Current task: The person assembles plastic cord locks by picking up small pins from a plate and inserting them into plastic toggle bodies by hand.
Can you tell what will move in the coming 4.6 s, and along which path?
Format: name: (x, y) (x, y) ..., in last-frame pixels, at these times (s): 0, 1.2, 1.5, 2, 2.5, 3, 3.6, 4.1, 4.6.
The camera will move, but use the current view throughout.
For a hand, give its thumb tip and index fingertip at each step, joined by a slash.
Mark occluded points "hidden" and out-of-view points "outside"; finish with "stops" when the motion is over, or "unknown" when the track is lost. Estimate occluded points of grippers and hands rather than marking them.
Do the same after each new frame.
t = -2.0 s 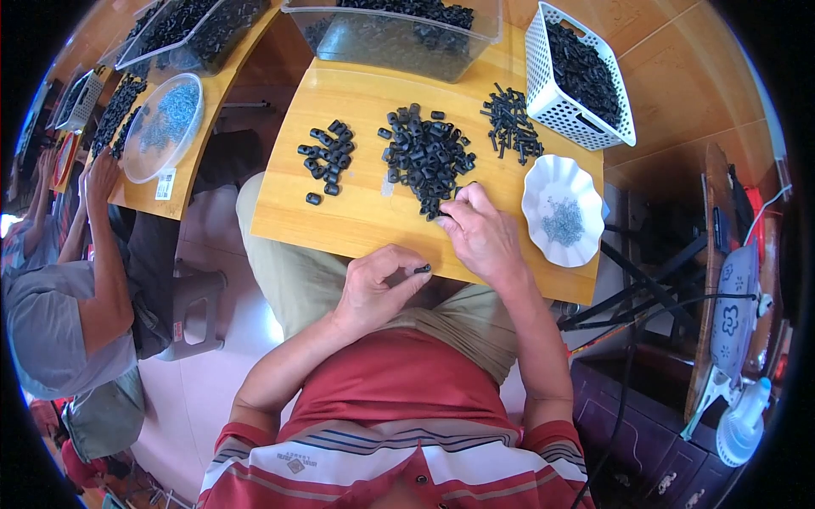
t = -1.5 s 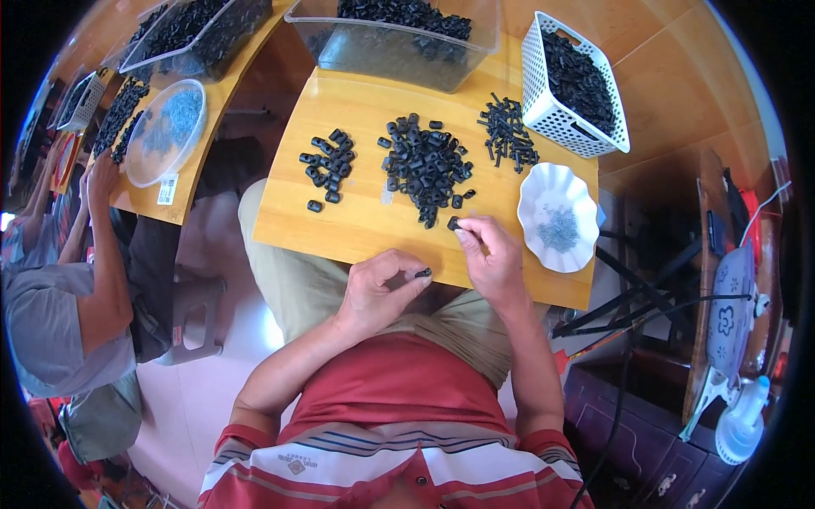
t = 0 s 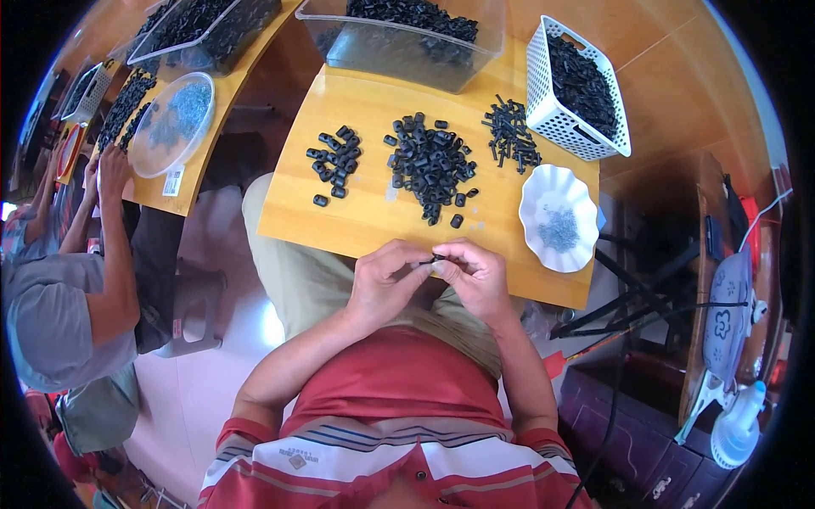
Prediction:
black plastic plunger pin: (438, 257) (439, 267) (439, 269) (440, 273) (438, 274) hidden hidden hidden hidden
right hand: (435, 264)/(433, 250) (437, 275)/(442, 261) (436, 277)/(440, 263) (437, 282)/(440, 268) (436, 282)/(439, 269) (431, 275)/(423, 269) (435, 276)/(429, 271) (438, 282)/(440, 276) (433, 283)/(435, 274)

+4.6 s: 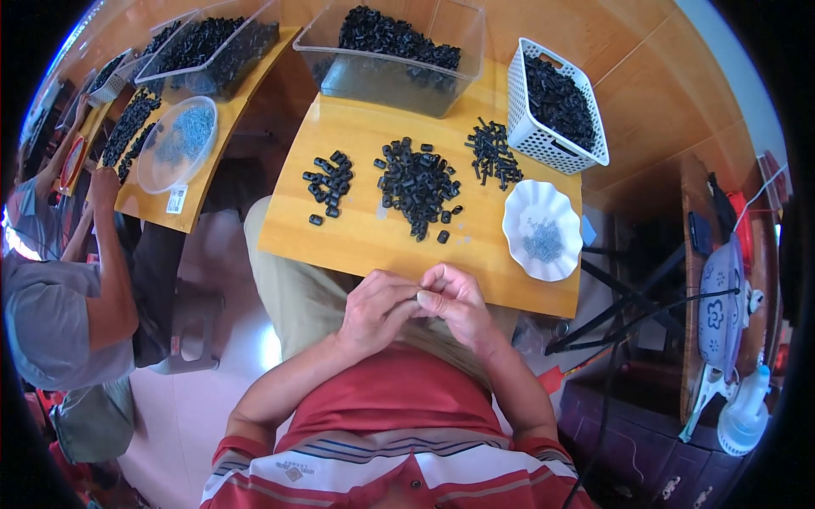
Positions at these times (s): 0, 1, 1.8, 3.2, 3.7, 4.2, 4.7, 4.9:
black plastic toggle body: (443, 237) (443, 237) (443, 258) (430, 290) (430, 285) (435, 286) (429, 289) (427, 286)
left hand: (418, 305)/(418, 291) (402, 290)/(401, 278) (418, 288)/(417, 274) (426, 297)/(429, 288) (429, 293)/(431, 284) (434, 296)/(430, 271) (431, 296)/(424, 279) (426, 294)/(419, 277)
right hand: (422, 295)/(424, 286) (493, 189)/(496, 175) (444, 268)/(449, 254) (530, 221)/(524, 214) (529, 222)/(529, 217) (443, 284)/(446, 281) (432, 291)/(435, 287) (429, 277)/(429, 274)

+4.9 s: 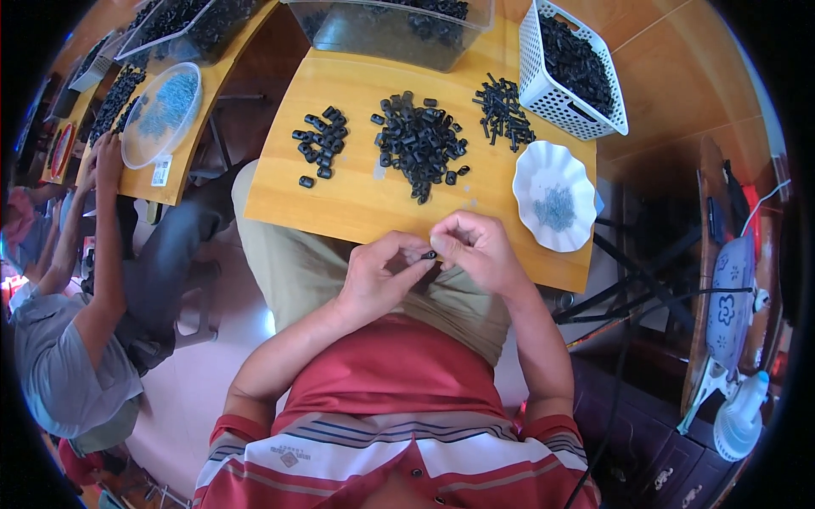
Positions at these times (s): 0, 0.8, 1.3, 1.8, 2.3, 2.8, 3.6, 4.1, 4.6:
black plastic toggle body: (429, 255) (408, 246) (406, 247) (407, 247) (408, 247) (406, 248) (385, 250) (388, 250) (393, 245)
black plastic plunger pin: hidden hidden hidden hidden (396, 208) (396, 208) hidden hidden (410, 255)
left hand: (429, 262)/(421, 243) (409, 254)/(402, 242) (407, 255)/(401, 246) (410, 255)/(404, 245) (407, 256)/(403, 247) (409, 255)/(402, 247) (386, 258)/(382, 249) (392, 258)/(386, 248) (395, 255)/(390, 244)
right hand: (432, 244)/(432, 241) (428, 213)/(432, 197) (424, 214)/(421, 196) (414, 213)/(417, 184) (415, 214)/(417, 188) (420, 210)/(419, 190) (410, 230)/(410, 220) (418, 243)/(420, 231) (420, 267)/(422, 250)

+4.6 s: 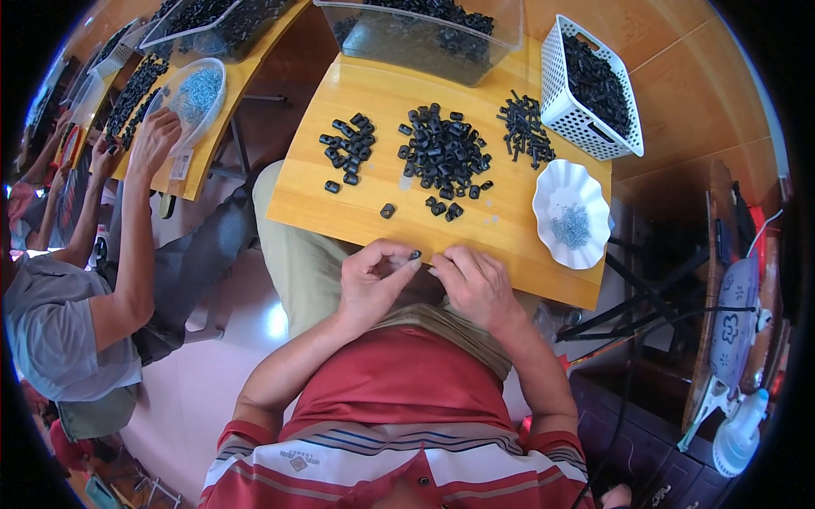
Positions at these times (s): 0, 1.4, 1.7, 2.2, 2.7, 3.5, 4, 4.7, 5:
black plastic toggle body: (414, 255) (436, 259) (434, 257) (435, 260) (437, 263) hidden hidden hidden hidden
black plastic plunger pin: (429, 265) (449, 261) (448, 260) hidden hidden hidden hidden hidden hidden
left hand: (415, 264)/(411, 254) (435, 267)/(428, 245) (432, 266)/(426, 245) (434, 267)/(429, 253) (439, 270)/(442, 252) (438, 276)/(442, 259) (420, 267)/(419, 255) (389, 225)/(396, 210) (386, 230)/(400, 215)
right hand: (438, 277)/(441, 261) (447, 269)/(452, 254) (445, 267)/(447, 253) (445, 262)/(438, 258) (446, 263)/(441, 259) (441, 273)/(443, 256) (573, 162)/(580, 145) (532, 191)/(539, 180) (566, 222)/(567, 211)

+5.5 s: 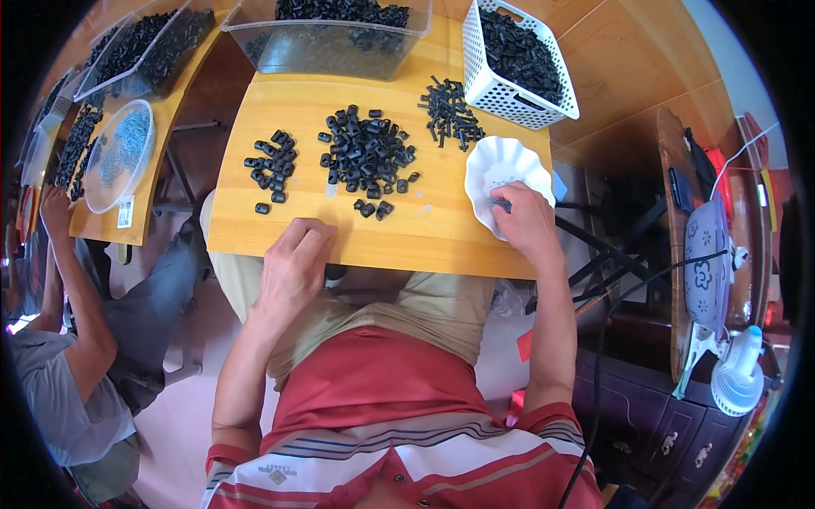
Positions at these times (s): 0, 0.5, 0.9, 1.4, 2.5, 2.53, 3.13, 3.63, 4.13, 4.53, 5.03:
black plastic toggle body: hidden hidden (329, 237) (347, 244) (420, 258) (420, 257) (406, 256) (404, 264) (393, 274) (370, 267) (360, 266)
small metal spring: hidden hidden hidden hidden (476, 233) (470, 236) (424, 261) (417, 269) (402, 271) hidden hidden
left hand: (324, 243)/(331, 230) (332, 246)/(333, 237) (329, 244)/(327, 233) (351, 250)/(345, 241) (416, 270)/(418, 261) (417, 269)/(419, 258) (405, 266)/(404, 249) (400, 273)/(400, 254) (393, 282)/(390, 269) (371, 277)/(365, 261) (362, 276)/(357, 260)
right hand: (500, 207)/(497, 194) (500, 203)/(498, 195) (505, 199)/(506, 187) (508, 205)/(511, 192) (484, 235)/(488, 225) (479, 238)/(484, 227) (435, 263)/(440, 250) (423, 267)/(429, 256) (405, 272)/(406, 265) (368, 219)/(368, 204) (370, 211)/(373, 204)

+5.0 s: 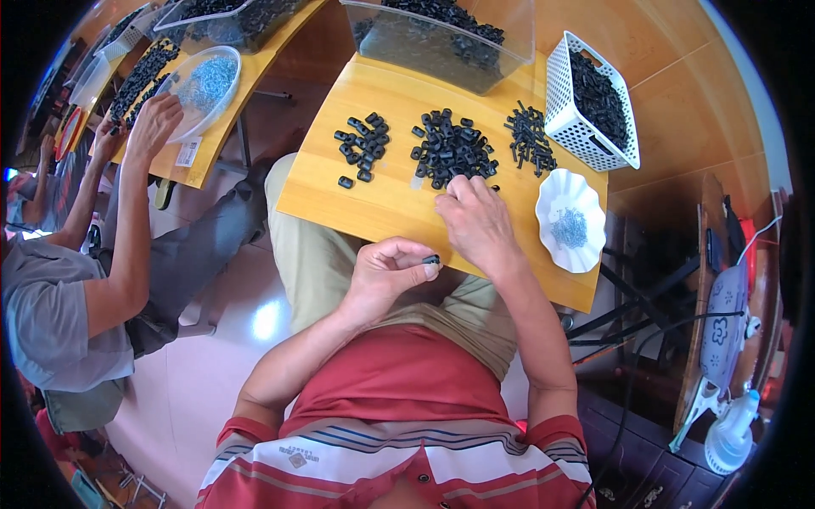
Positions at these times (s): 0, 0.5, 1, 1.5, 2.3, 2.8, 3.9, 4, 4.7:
black plastic toggle body: (430, 260) (431, 259) (434, 248) (437, 241) (445, 247) (447, 250) (448, 256) (448, 256) (442, 253)
black plastic plunger pin: hidden hidden (471, 211) (463, 238) (458, 248) (458, 250) (456, 255) (456, 255) hidden
left hand: (429, 270)/(429, 253) (429, 270)/(428, 253) (431, 259)/(432, 239) (436, 252)/(438, 232) (444, 256)/(443, 235) (445, 259)/(448, 247) (448, 261)/(445, 250) (447, 261)/(444, 250) (440, 260)/(441, 245)
right hand: (445, 212)/(449, 206) (449, 209)/(451, 202) (474, 212)/(470, 205) (464, 240)/(459, 230) (454, 255)/(458, 246) (455, 256)/(458, 248) (461, 257)/(453, 252) stops

